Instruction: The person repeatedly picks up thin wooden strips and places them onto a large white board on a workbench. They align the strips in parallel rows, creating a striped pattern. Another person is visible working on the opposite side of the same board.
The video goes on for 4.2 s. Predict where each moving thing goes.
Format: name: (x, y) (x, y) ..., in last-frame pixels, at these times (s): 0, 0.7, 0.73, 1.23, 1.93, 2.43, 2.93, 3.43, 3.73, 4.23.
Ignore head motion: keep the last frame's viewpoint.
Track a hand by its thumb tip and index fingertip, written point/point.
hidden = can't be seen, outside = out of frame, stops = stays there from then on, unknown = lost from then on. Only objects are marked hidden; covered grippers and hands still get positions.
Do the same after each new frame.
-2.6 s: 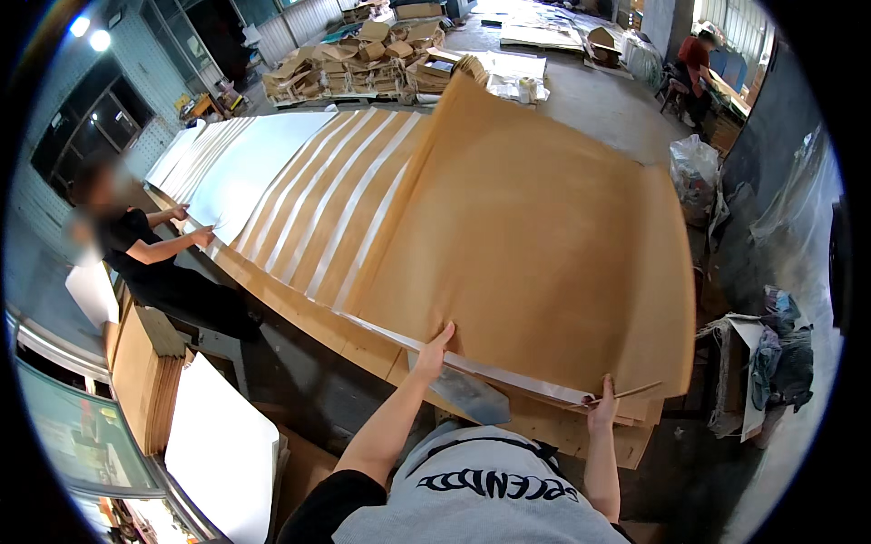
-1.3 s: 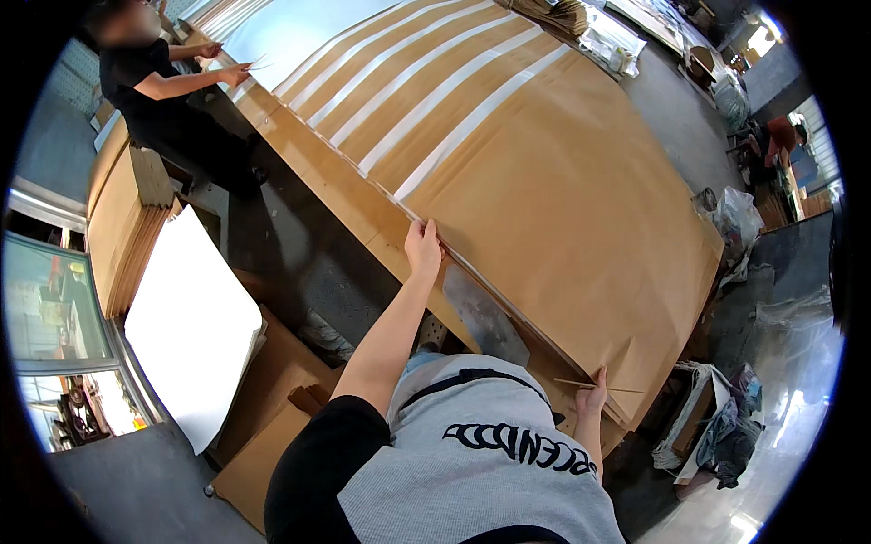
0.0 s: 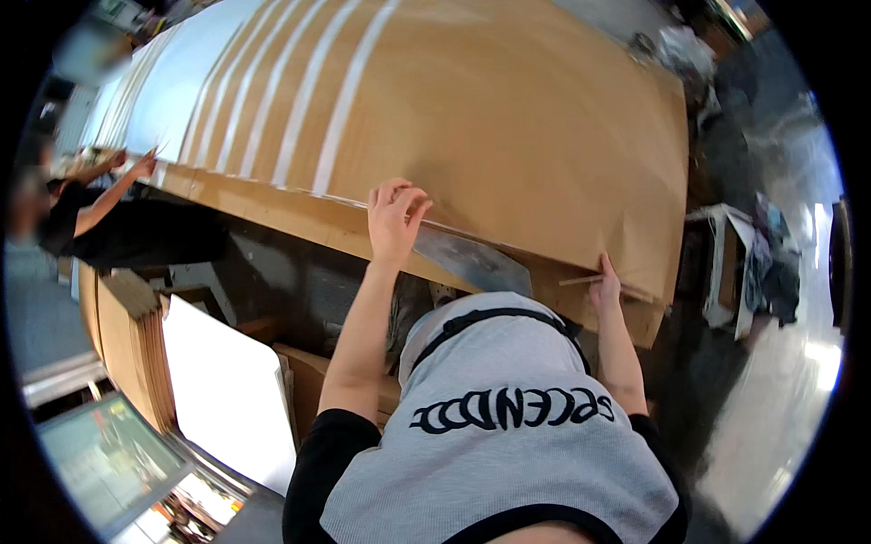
thin wooden stick: (588, 280) (622, 279) (624, 280) (561, 292) (519, 315) (513, 204) (472, 367) (439, 462) (440, 465) (462, 463)
flat gray metal plate: (472, 260) (472, 260) (472, 260) (472, 260) (450, 295) (411, 222) (403, 221) hidden hidden hidden
bunch of brown paper sheets: (510, 136) (543, 144) (545, 145) (536, 143) (536, 143) (536, 143) (536, 143) hidden hidden hidden
bunch of brown paper sheets: (362, 485) (362, 485) (362, 485) (362, 485) (362, 485) (362, 485) (362, 485) (362, 485) (445, 461) (448, 465)
left hand: (421, 205)/(413, 197) (436, 224)/(437, 214) (436, 223)/(437, 213) (445, 245)/(447, 236) (479, 322)/(476, 320) (453, 350)/(450, 336) (480, 440)/(481, 436) (522, 443)/(521, 440) (525, 429)/(524, 426) (505, 434)/(503, 429)
right hand: (607, 256)/(600, 251) (610, 271)/(605, 275) (608, 270)/(604, 274) (558, 296)/(559, 289) (514, 318)/(497, 295) (507, 232)/(497, 223) (392, 284)/(386, 273) (438, 462)/(432, 454) (436, 467)/(434, 462) (450, 465)/(449, 462)

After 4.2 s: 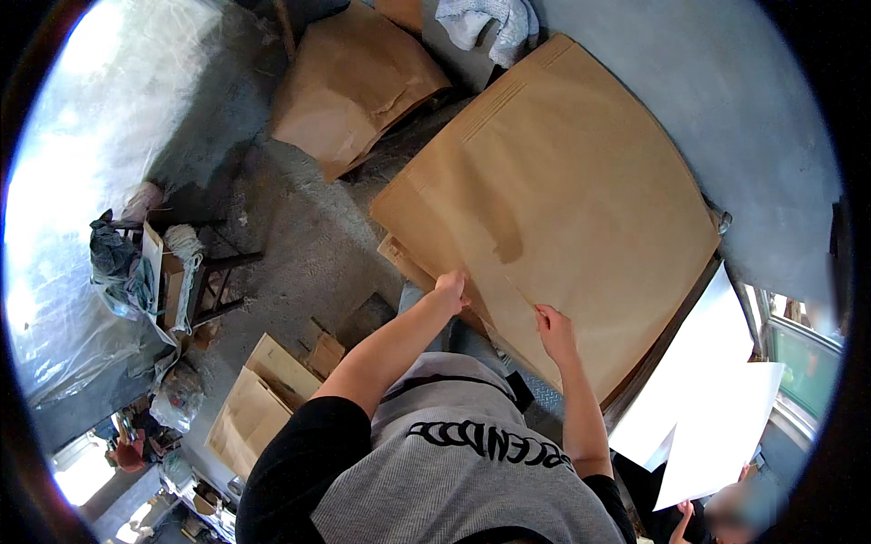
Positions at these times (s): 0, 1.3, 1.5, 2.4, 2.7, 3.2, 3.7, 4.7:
thin wooden stick: (528, 299) (532, 153) (577, 197) (546, 189) (492, 141) (496, 148) (500, 147) (545, 205)
bunch of brown paper sheets: (551, 218) (580, 191) (575, 185) (578, 199) (591, 210) (590, 217) (594, 211) (596, 226)
left hand: (464, 274)/(464, 278) (389, 269)/(395, 272) (335, 269)/(337, 271) (330, 267)/(331, 272) (345, 261)/(346, 264) (339, 256)/(341, 259) (330, 266)/(331, 270) (307, 270)/(309, 274)
right hand: (541, 315)/(540, 310) (529, 154)/(521, 144) (567, 189)/(560, 185) (532, 182)/(536, 189) (486, 142)/(485, 142) (492, 147)/(491, 151) (493, 144)/(493, 148) (545, 212)/(537, 200)

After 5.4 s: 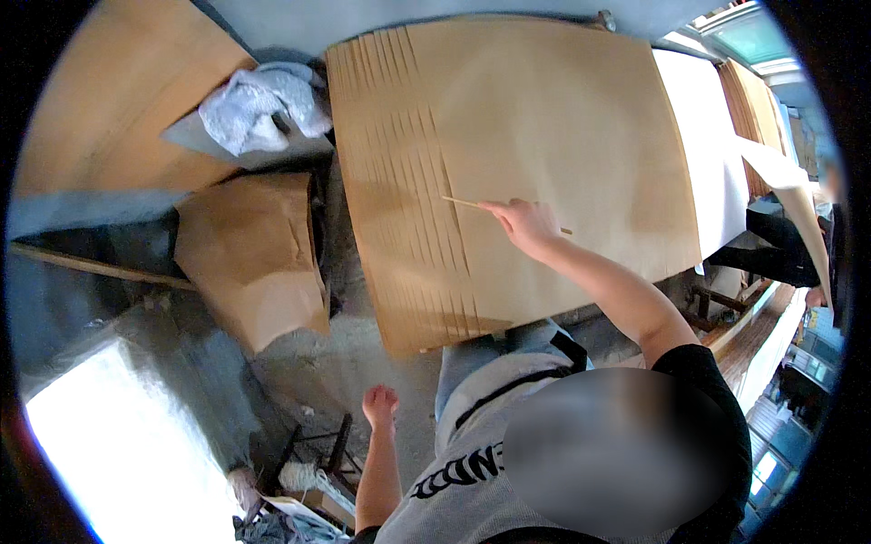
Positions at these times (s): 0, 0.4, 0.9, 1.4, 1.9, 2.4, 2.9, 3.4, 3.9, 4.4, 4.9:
thin wooden stick: (501, 211) (546, 268) (580, 292) (593, 300) (637, 296) (638, 294) (638, 291) (634, 292) (667, 293) (690, 263) (720, 265)
bunch of brown paper sheets: (538, 170) (533, 177) (563, 204) (571, 197) (561, 184) (529, 171) (507, 173) (506, 186) (576, 179) (589, 182) (559, 177)
large white paper sheet: (705, 150) (705, 150) (705, 150) (705, 150) (705, 150) (705, 150) (705, 150) (705, 150) (705, 150) (715, 180) (719, 156)
left hand: (383, 389)/(385, 388) (438, 271)/(434, 263) (462, 315)/(463, 297) (528, 290)/(530, 293) (485, 313)/(490, 318) (490, 329)/(485, 318) (489, 304)/(495, 306) (487, 301)/(493, 302) (489, 318)/(492, 321) (484, 323)/(484, 326) (502, 317)/(505, 318)
right hand: (506, 219)/(488, 207) (562, 282)/(558, 269) (588, 311)/(586, 310) (593, 315)/(587, 318) (628, 279)/(627, 289) (622, 278)/(622, 268) (635, 257)/(634, 265) (628, 261)/(627, 267) (661, 271)/(659, 282) (685, 271)/(684, 272) (733, 243)/(731, 243)

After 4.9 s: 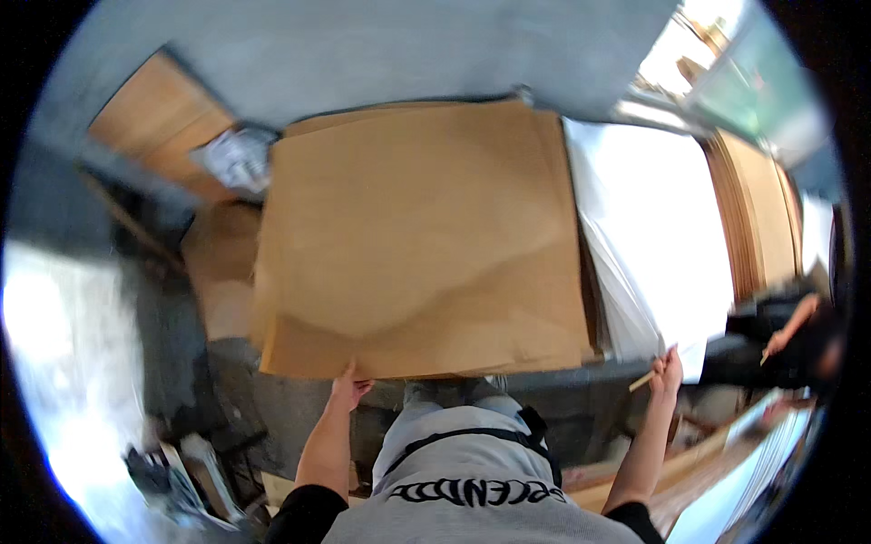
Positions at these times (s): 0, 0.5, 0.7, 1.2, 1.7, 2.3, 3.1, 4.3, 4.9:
thin wooden stick: (651, 374) (379, 336) (347, 350) (489, 359) (526, 291) (573, 366) (571, 371) (561, 388) (553, 389)
bunch of brown paper sheets: (422, 245) (329, 241) (303, 284) (520, 319) (481, 346) (302, 322) (299, 315) (277, 279) (289, 264)
large white paper sheet: (653, 231) (481, 268) (420, 261) (379, 241) (392, 248) (434, 258) (426, 268) (432, 276) (453, 274)
left hand: (352, 359)/(362, 366) (380, 364)/(389, 364) (379, 368)/(392, 366) (373, 367)/(386, 371) (358, 381)/(363, 384) (350, 385)/(358, 385) (327, 377)/(336, 380) (327, 371)/(336, 378) (312, 377)/(322, 383)
right hand: (676, 346)/(670, 347) (368, 319)/(368, 324) (330, 349)/(334, 350) (476, 325)/(473, 329) (533, 253)/(533, 260) (576, 334)/(573, 336) (572, 339)/(571, 346) (566, 359)/(564, 361) (561, 361)/(554, 366)

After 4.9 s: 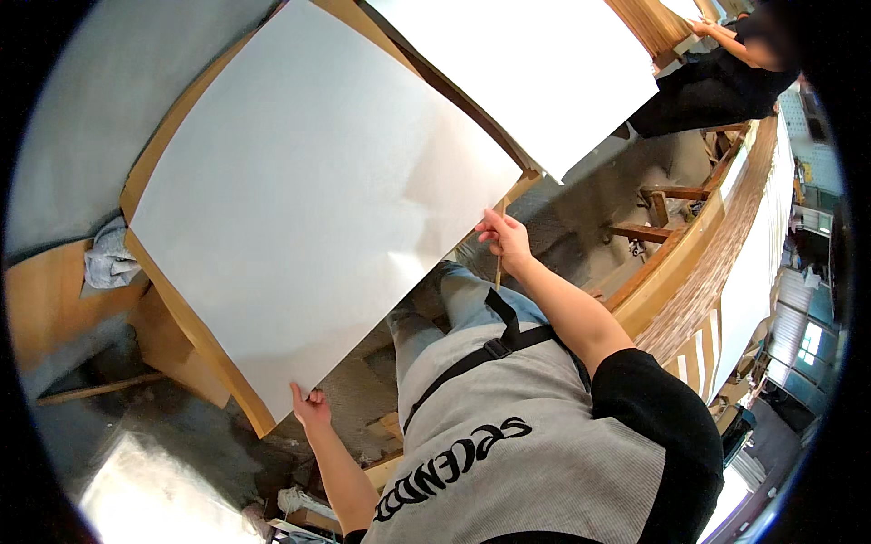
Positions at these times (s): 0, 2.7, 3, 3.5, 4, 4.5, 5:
thin wooden stick: (501, 245) hidden (755, 373) (691, 285) (690, 292) (691, 289) (698, 291)
bunch of brown paper sheets: (184, 320) (765, 427) (828, 248) (787, 257) (775, 253) (768, 250) (773, 243)
large white paper sheet: (320, 204) hidden (778, 307) (741, 294) (738, 299) (736, 292) (742, 281)

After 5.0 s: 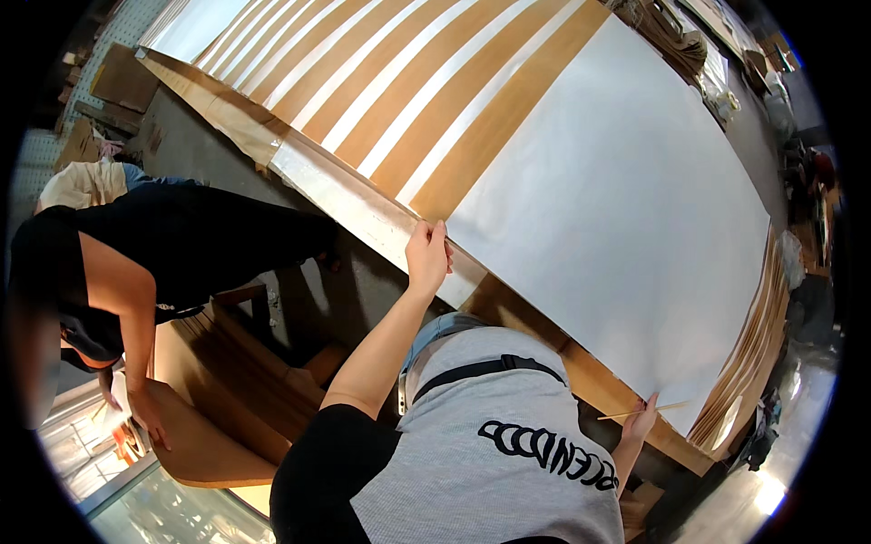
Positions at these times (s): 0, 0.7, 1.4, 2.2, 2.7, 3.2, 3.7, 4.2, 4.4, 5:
thin wooden stick: (640, 411) (639, 411) (636, 412) (631, 413) (615, 414) (654, 430) (573, 456) (581, 489) (592, 499) (613, 513)
bunch of brown paper sheets: (506, 112) (507, 124) (601, 163) (689, 203) (746, 195) (663, 195) (697, 342) hidden hidden hidden
large white paper sheet: (619, 218) (623, 221) (640, 259) (662, 269) (679, 274) (669, 272) (697, 336) (697, 336) hidden hidden
left hand: (443, 224)/(445, 240) (441, 224)/(442, 239) (507, 290)/(517, 278) (497, 280)/(508, 270) (489, 278)/(498, 266) (484, 265)/(495, 258) (615, 391)/(621, 392) (632, 449)/(630, 451) (658, 471)/(656, 472) (669, 468)/(667, 467)
right hand: (660, 394)/(654, 386) (657, 393)/(652, 386) (651, 391)/(644, 387) (648, 401)/(640, 398) (635, 405)/(625, 406) (650, 432)/(645, 427) (570, 464)/(564, 459) (575, 495)/(572, 490) (588, 504)/(584, 499) (608, 517)/(605, 514)

